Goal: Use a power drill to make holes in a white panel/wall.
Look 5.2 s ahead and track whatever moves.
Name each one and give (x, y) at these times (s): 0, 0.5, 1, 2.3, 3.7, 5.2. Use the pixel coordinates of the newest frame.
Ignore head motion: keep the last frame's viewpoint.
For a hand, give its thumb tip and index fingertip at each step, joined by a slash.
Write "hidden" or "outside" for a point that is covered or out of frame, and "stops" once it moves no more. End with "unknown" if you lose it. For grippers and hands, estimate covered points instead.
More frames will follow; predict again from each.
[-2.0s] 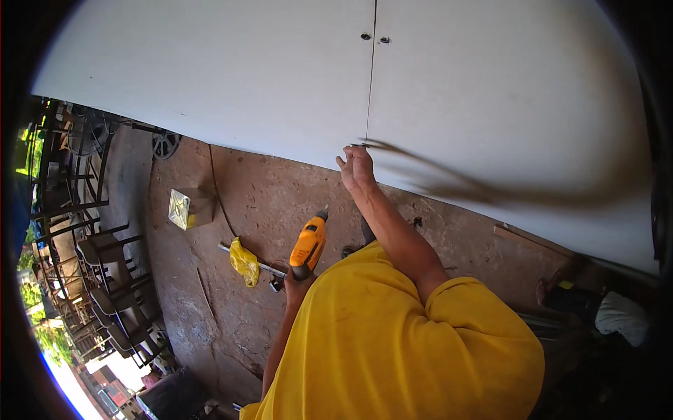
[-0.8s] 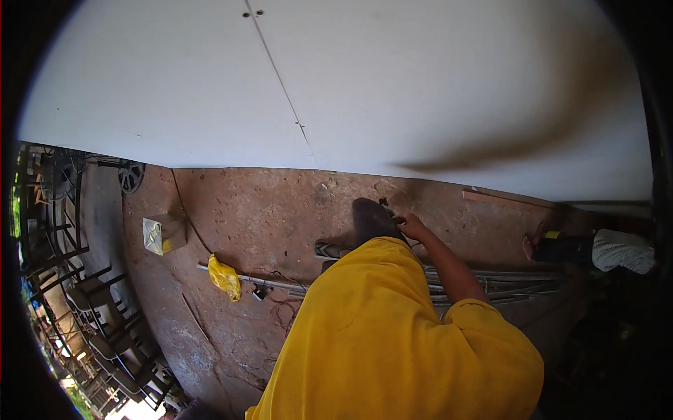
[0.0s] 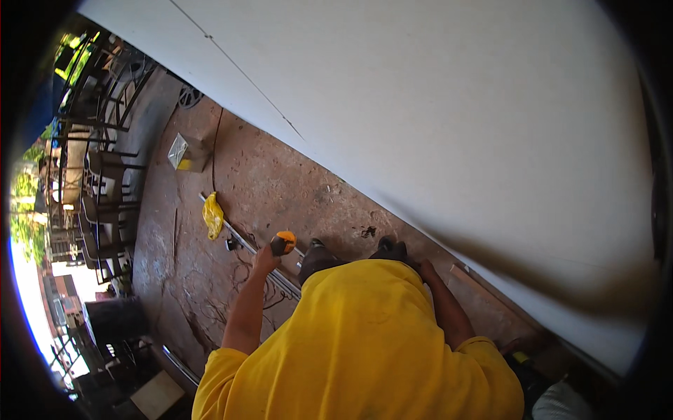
yellow power drill: (284, 243) (297, 257) (277, 279) (289, 271) (364, 325) (390, 315)
left hand: (278, 259)/(271, 247) (290, 274)/(285, 260) (273, 293)/(268, 282) (287, 283)/(281, 273) (369, 349)/(354, 334) (391, 343)/(376, 326)
right hand: (410, 269)/(413, 269) (401, 266)/(400, 262) (381, 255)/(382, 251) (411, 271)/(415, 267) (468, 316)/(466, 315) (415, 267)/(409, 267)

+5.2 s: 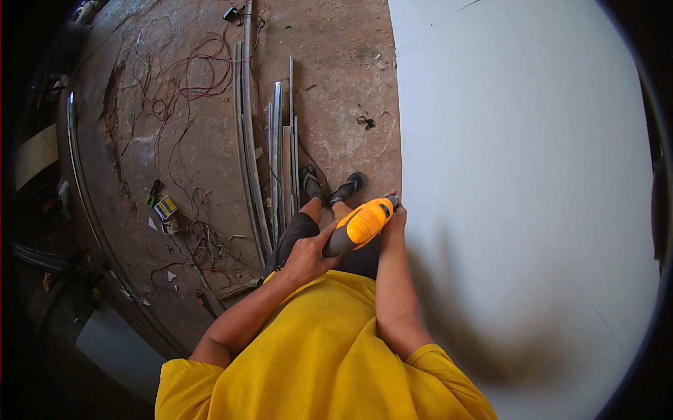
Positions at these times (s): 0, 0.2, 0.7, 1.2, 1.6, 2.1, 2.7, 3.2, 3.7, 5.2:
yellow power drill: (364, 224) (361, 232) (353, 239) (338, 225) (350, 208) (374, 139) (372, 9) outside (420, 4) outside
small black screw: hidden hidden hidden hidden hidden hidden (450, 48) (459, 40) (491, 3) (497, 6)
left hand: (337, 256)/(336, 222) (330, 264)/(335, 229) (322, 272)/(325, 236) (310, 256)/(307, 224) (321, 243)/(317, 208) (348, 183)/(338, 139) (335, 31)/(333, 12) outside (393, 9)/(386, 2) (400, 10)/(394, 5)
right hand: (396, 195)/(393, 190) (390, 205)/(388, 200) (392, 212)/(387, 207) (390, 202)/(382, 196) (399, 194)/(391, 184) (411, 137)/(406, 134) (458, 48)/(450, 44) (456, 44)/(446, 31) (464, 13)/(458, 1) (469, 6)/outside

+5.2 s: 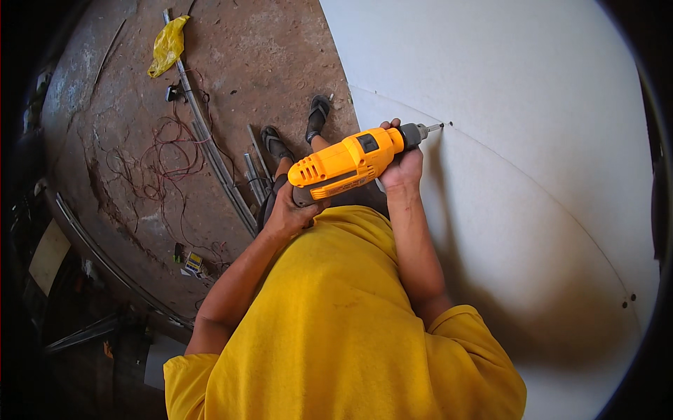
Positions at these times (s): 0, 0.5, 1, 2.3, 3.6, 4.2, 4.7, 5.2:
yellow power drill: (346, 164) (346, 163) (345, 164) (344, 168) (343, 170) (347, 167) (275, 156) (207, 181)
left hand: (328, 202)/(322, 183) (327, 202)/(322, 183) (328, 203)/(323, 185) (319, 217)/(324, 191) (324, 216)/(325, 189) (328, 211)/(329, 186) (270, 211)/(276, 183) (213, 221)/(215, 199)
right hand: (404, 130)/(397, 123) (413, 125)/(413, 122) (413, 126)/(412, 122) (413, 126)/(410, 123) (412, 126)/(408, 123) (417, 126)/(414, 121) (392, 146)/(387, 148) (416, 122)/(424, 116)

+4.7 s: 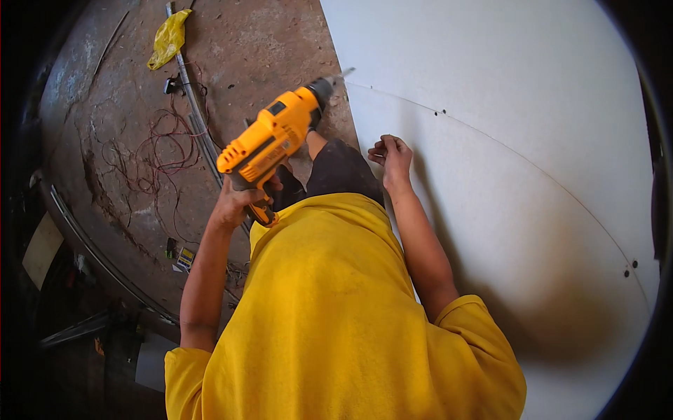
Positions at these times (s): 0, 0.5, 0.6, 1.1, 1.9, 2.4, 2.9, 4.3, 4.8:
yellow power drill: (270, 140) (201, 166) (202, 174) (211, 172) (216, 180) (215, 172) (208, 189) (248, 262) (317, 308)
left hand: (263, 194)/(270, 167) (205, 207)/(209, 185) (208, 213)/(212, 193) (210, 218)/(219, 199) (210, 224)/(217, 205) (206, 202)/(215, 195) (200, 219)/(209, 208) (232, 298)/(232, 280) (287, 343)/(290, 309)
right hand: (386, 137)/(382, 139) (410, 113)/(418, 109) (414, 115)/(421, 109) (420, 111)/(425, 104) (375, 152)/(380, 155) (362, 237)/(362, 238) (368, 277)/(370, 274) (349, 270)/(349, 265) (371, 227)/(367, 224)

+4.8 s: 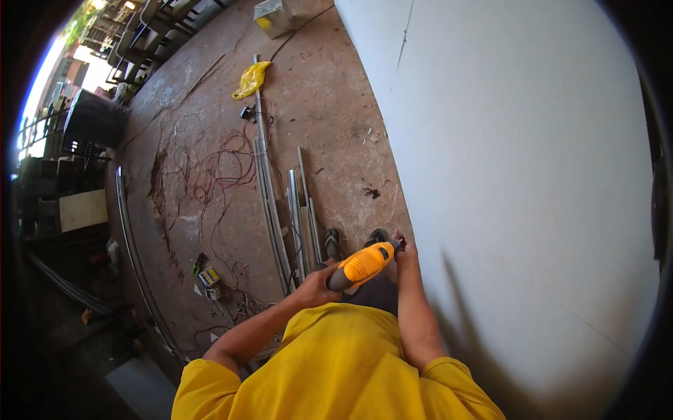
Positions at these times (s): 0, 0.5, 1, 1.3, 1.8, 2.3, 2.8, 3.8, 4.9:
yellow power drill: (365, 264) (362, 282) (352, 273) (354, 269) (365, 273) (373, 274) (375, 277) stops
left hand: (338, 293)/(344, 265) (337, 308)/(341, 275) (325, 294)/(339, 264) (327, 290)/(341, 264) (337, 292)/(352, 269) (349, 293)/(362, 270) (353, 296)/(368, 275) (355, 295)/(369, 276) (361, 298)/(374, 275)
right hand: (404, 235)/(401, 232) (410, 251)/(407, 248) (420, 248)/(420, 246) (423, 251)/(420, 249) (435, 255)/(431, 251) (443, 259)/(440, 252) (444, 262)/(441, 253) (444, 262)/(443, 253) (436, 264)/(430, 254)

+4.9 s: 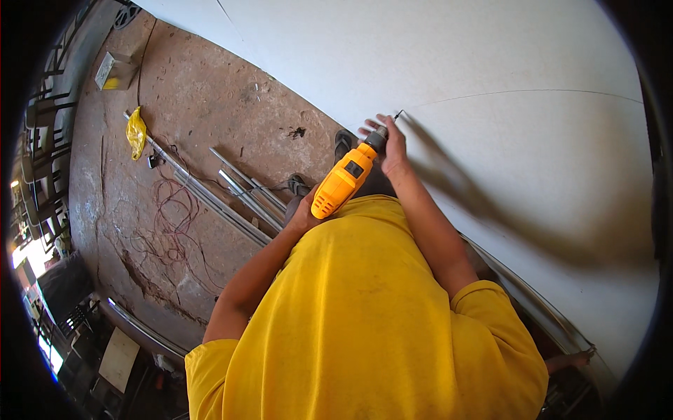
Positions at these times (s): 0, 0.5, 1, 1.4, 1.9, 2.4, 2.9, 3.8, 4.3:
right hand: (388, 116)/(376, 116) (365, 129)/(371, 133) (365, 131)/(372, 133) (365, 132)/(373, 133) (366, 131)/(372, 132) (368, 133)/(373, 133) (372, 132)/(375, 135) (376, 132)/(378, 136) (378, 133)/(379, 137)

